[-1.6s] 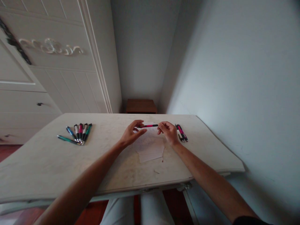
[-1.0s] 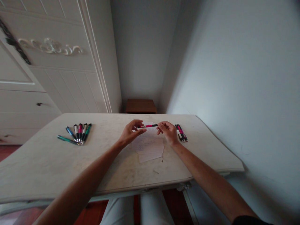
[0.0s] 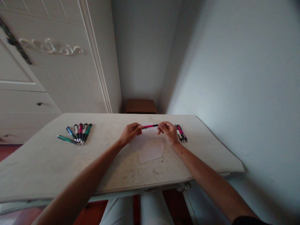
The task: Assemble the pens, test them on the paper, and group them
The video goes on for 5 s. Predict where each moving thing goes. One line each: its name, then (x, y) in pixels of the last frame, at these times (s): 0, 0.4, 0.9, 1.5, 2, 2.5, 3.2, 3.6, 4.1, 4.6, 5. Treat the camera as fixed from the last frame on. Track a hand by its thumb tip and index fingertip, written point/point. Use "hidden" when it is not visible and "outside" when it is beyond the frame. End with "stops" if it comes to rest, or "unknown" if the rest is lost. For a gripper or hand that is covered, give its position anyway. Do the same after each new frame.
left hand: (143, 126)/(141, 132) (144, 129)/(142, 128) (142, 125)/(141, 123) (145, 130)/(146, 131) (143, 127)/(143, 128) (141, 127)/(141, 128) (140, 128)/(141, 128) (140, 128)/(141, 128) (142, 129)/(143, 129) (141, 130)/(144, 128) (140, 125)/(141, 131)
right hand: (159, 124)/(159, 126) (159, 124)/(159, 125) (156, 127)/(156, 126) (156, 127)/(156, 129) (162, 122)/(160, 121) (164, 127)/(160, 123) (161, 125)/(160, 125) (159, 128)/(158, 126) (157, 129)/(156, 127) (156, 128)/(156, 130) (158, 126)/(158, 127)

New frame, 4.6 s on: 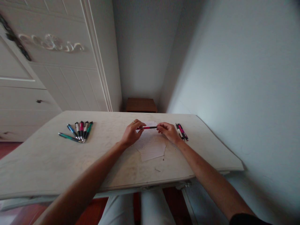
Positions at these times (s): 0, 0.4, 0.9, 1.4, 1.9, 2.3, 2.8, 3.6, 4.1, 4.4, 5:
pink pen with black grip: (147, 128) (148, 126) (150, 125) (150, 125) (150, 125) (150, 126) (150, 126) (151, 126) (156, 128) (154, 125) (151, 131)
left hand: (142, 129)/(145, 127) (142, 123)/(143, 129) (146, 126)/(143, 123) (145, 128)/(143, 120) (144, 127)/(144, 125) (143, 123)/(142, 131) (145, 128)/(143, 126) (146, 127)/(144, 125) (150, 135)/(148, 127) (147, 127)/(146, 125) (147, 124)/(145, 126)
right hand: (158, 127)/(157, 128) (160, 124)/(159, 125) (161, 124)/(160, 125) (161, 123)/(161, 125) (161, 124)/(161, 126) (161, 123)/(161, 125) (162, 123)/(162, 125) (162, 122)/(162, 127) (167, 118)/(167, 128) (164, 120)/(163, 130) (155, 134)/(155, 137)

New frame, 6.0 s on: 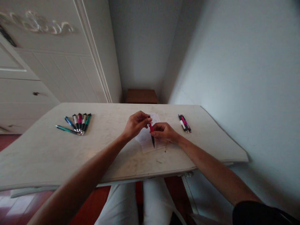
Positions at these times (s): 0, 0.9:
right hand: (152, 135)/(153, 133) (154, 125)/(152, 124)

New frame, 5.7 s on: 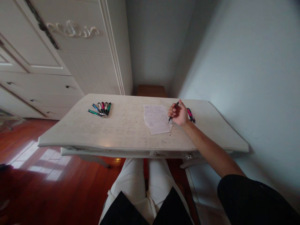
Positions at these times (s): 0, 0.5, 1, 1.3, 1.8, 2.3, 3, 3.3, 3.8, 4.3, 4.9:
pink pen with black grip: (174, 111) (175, 110) (174, 111) (174, 109) (168, 108) stops
right hand: (181, 98)/(177, 106) (182, 97)/(178, 105) (181, 100)/(180, 106) (181, 99)/(180, 104) (175, 96)/(172, 101) (172, 96)/(170, 99) (174, 96)/(169, 99) (174, 98)/(169, 100) (175, 98)/(171, 100) stops

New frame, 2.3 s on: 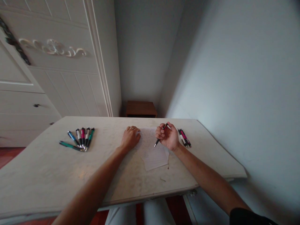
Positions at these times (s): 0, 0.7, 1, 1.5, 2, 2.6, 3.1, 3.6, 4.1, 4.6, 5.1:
pink pen with black grip: (161, 134) (163, 134) (163, 135) (163, 134) (163, 135) (163, 135) (166, 134) (168, 133) (161, 135) (160, 139) (159, 141)
scribbled sheet of paper: (154, 148) (154, 148) (154, 148) (154, 148) (154, 148) (154, 148) (154, 148) (151, 141) (150, 140) stops
right hand: (166, 123)/(165, 126) (169, 122)/(164, 126) (168, 124)/(164, 127) (169, 124)/(166, 126) (170, 124)/(168, 126) (170, 124)/(168, 127) (175, 121)/(170, 125) (170, 123)/(165, 126) (156, 137)/(157, 135) (154, 141)/(153, 144) (153, 144)/(152, 146)

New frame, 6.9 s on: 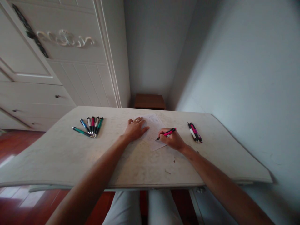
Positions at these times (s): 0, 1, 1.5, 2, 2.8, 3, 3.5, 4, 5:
pink pen with black grip: (167, 134) (171, 129) (170, 130) (169, 130) (170, 129) (170, 130) (169, 129) (172, 128) (170, 129)
right hand: (160, 136)/(159, 139) (164, 130)/(163, 133) (164, 131)/(163, 134) (163, 131)/(162, 134) (165, 131)/(164, 134) (164, 133)/(165, 137) (164, 130)/(163, 133) (166, 130)/(169, 134) (164, 131)/(163, 134)

